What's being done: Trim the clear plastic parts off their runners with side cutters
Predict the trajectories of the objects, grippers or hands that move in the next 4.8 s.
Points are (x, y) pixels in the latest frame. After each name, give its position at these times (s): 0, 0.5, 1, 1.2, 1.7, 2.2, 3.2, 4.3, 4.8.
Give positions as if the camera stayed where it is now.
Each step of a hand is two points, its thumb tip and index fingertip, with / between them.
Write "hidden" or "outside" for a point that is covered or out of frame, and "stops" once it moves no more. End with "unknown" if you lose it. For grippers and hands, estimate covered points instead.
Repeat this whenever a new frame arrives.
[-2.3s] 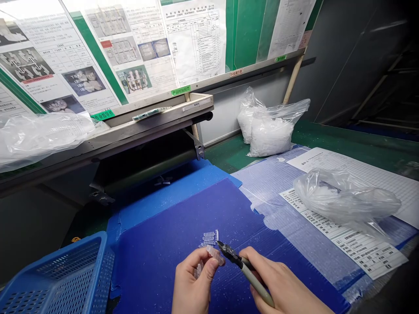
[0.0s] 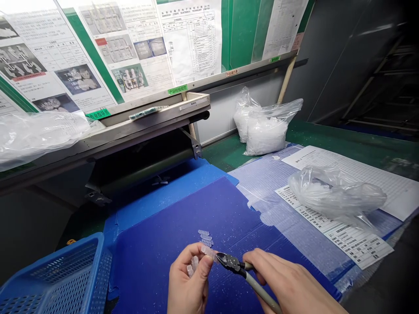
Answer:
side cutters with gray handles: (244, 270) (237, 266) (235, 263) (234, 261) (231, 261) (205, 228) (213, 234) hidden hidden
bunch of clear plastic parts: (198, 260) (197, 258) (200, 256) (196, 258) (195, 258) (178, 268) (196, 257) (190, 261) (186, 264)
left hand: (212, 251)/(210, 253) (210, 250)/(208, 251) (210, 249)/(209, 251) (213, 250)/(211, 252) (214, 249)/(209, 251) (180, 247)/(183, 256) (209, 253)/(209, 254) (199, 252)/(200, 253) (204, 252)/(204, 253)
right hand: (271, 288)/(246, 269) (259, 283)/(240, 263) unknown

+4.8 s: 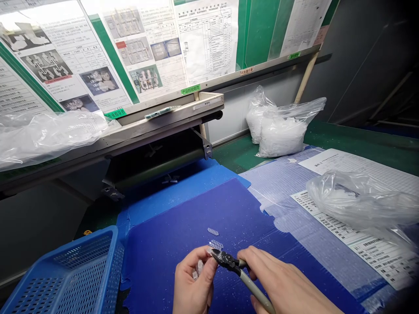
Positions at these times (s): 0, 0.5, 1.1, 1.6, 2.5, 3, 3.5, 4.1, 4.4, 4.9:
side cutters with gray handles: hidden hidden (211, 225) (230, 238) (240, 251) (245, 257) (239, 267) (236, 237) (225, 240) (223, 247)
bunch of clear plastic parts: (200, 264) (200, 262) (191, 264) (210, 257) (202, 263) (202, 261) (200, 265) (208, 263) (203, 263) (197, 272)
left hand: (219, 254)/(217, 255) (217, 253)/(216, 254) (194, 249)/(199, 245) (223, 253)/(224, 256) (219, 254)/(215, 260) (216, 253)/(213, 261) (222, 257)/(216, 261) (222, 257)/(219, 262) (213, 253)/(213, 258) (201, 245)/(201, 254)

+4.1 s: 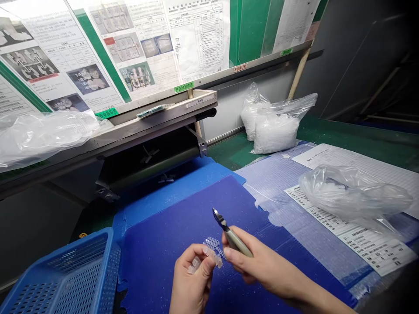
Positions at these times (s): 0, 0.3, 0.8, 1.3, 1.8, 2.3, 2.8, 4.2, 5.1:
side cutters with gray handles: (229, 234) (219, 237) (219, 244) (240, 250) (246, 266) (240, 266) (243, 254) (211, 235) (246, 267)
bunch of clear plastic parts: (202, 260) (198, 260) (192, 269) (204, 257) (201, 260) (200, 261) (203, 256) (188, 261) (199, 260)
left hand: (215, 253)/(213, 259) (207, 250)/(207, 255) (197, 242)/(197, 251) (215, 250)/(214, 248) (212, 251)/(211, 249) (216, 253)/(214, 252) (214, 248)/(214, 251) (192, 241)/(194, 249) (214, 251)/(211, 245)
right hand: (224, 250)/(225, 250) (213, 254)/(214, 250) (231, 253)/(223, 247) (244, 265)/(236, 251) (268, 287)/(246, 264) (272, 293)/(246, 272) (268, 283)/(246, 269) (221, 243)/(215, 237) (260, 284)/(248, 270)

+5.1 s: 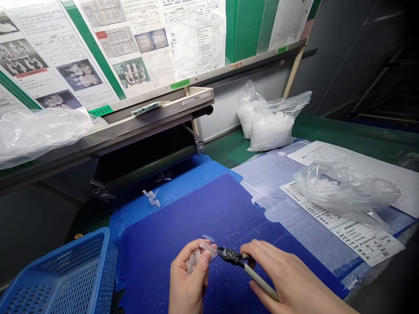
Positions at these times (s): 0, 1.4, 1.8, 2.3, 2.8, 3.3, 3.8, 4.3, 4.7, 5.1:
side cutters with gray handles: (244, 263) (230, 254) (228, 254) (212, 232) (211, 238) (242, 263) (236, 263) (237, 253) (230, 257) (226, 256)
bunch of clear plastic parts: (197, 257) (194, 255) (193, 259) (174, 260) (197, 250) (196, 258) (196, 262) (198, 257) (195, 258) (195, 254)
left hand: (212, 248)/(209, 242) (207, 246)/(207, 242) (208, 246)/(208, 244) (180, 244)/(179, 236) (208, 240)/(206, 241) (208, 250)/(208, 246) (212, 252)/(211, 249) (211, 249)/(210, 246) (212, 250)/(211, 243) (205, 246)/(205, 244)
right hand: (257, 279)/(245, 265) (255, 274)/(234, 259) (252, 278)/(232, 261) (218, 243)/(214, 236) (214, 244)/(210, 238) (256, 279)/(243, 264) (262, 287)/(243, 274) (258, 276)/(242, 268) (256, 281)/(235, 265) (245, 272)/(230, 262)

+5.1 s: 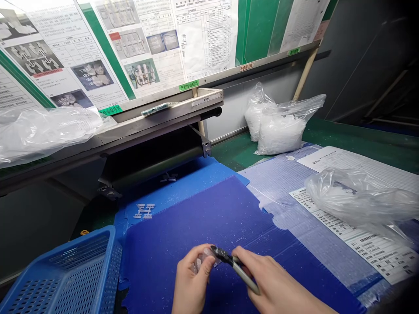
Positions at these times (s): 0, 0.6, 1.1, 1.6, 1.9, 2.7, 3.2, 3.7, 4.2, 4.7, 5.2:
side cutters with gray handles: (233, 263) (227, 241) (239, 253) (252, 276) (247, 272) (244, 261) (238, 265) (209, 242) (222, 246) (253, 275) (247, 278)
bunch of clear plastic parts: (202, 259) (194, 265) (211, 275) (203, 265) (203, 266) (204, 261) (203, 265) (181, 275) (201, 261) (203, 269) (202, 272)
left hand: (212, 252)/(211, 249) (207, 253)/(206, 253) (231, 265)/(231, 263) (219, 256)/(217, 254) (221, 257)/(217, 254) (215, 253)/(215, 252) (219, 253)/(217, 252) (184, 253)/(186, 252) (216, 252)/(216, 251) (218, 261)/(217, 259) (219, 262)/(218, 264)
right hand: (254, 281)/(238, 270) (227, 259)/(224, 253) (239, 274)/(236, 264) (279, 300)/(253, 273) (283, 303)/(254, 276) (268, 288)/(249, 275) (270, 293)/(244, 273) (221, 249)/(213, 243) (225, 256)/(220, 249) (267, 295)/(250, 273) (278, 304)/(255, 279)

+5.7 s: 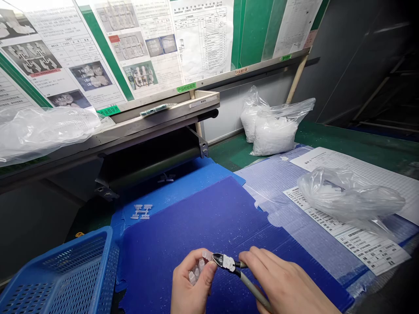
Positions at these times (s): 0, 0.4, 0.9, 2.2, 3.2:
side cutters with gray handles: (239, 270) (239, 271) (239, 273) (203, 244) (240, 266)
bunch of clear plastic parts: (198, 267) (198, 267) (199, 266) (182, 281) (200, 263)
left hand: (216, 257)/(215, 261) (216, 257)/(215, 263) (217, 256)/(216, 263) (186, 258)/(185, 262) (213, 251)/(213, 252)
right hand: (271, 292)/(241, 265) (274, 295)/(246, 275) (268, 298)/(247, 284) (214, 253)/(207, 247) (262, 284)/(242, 267)

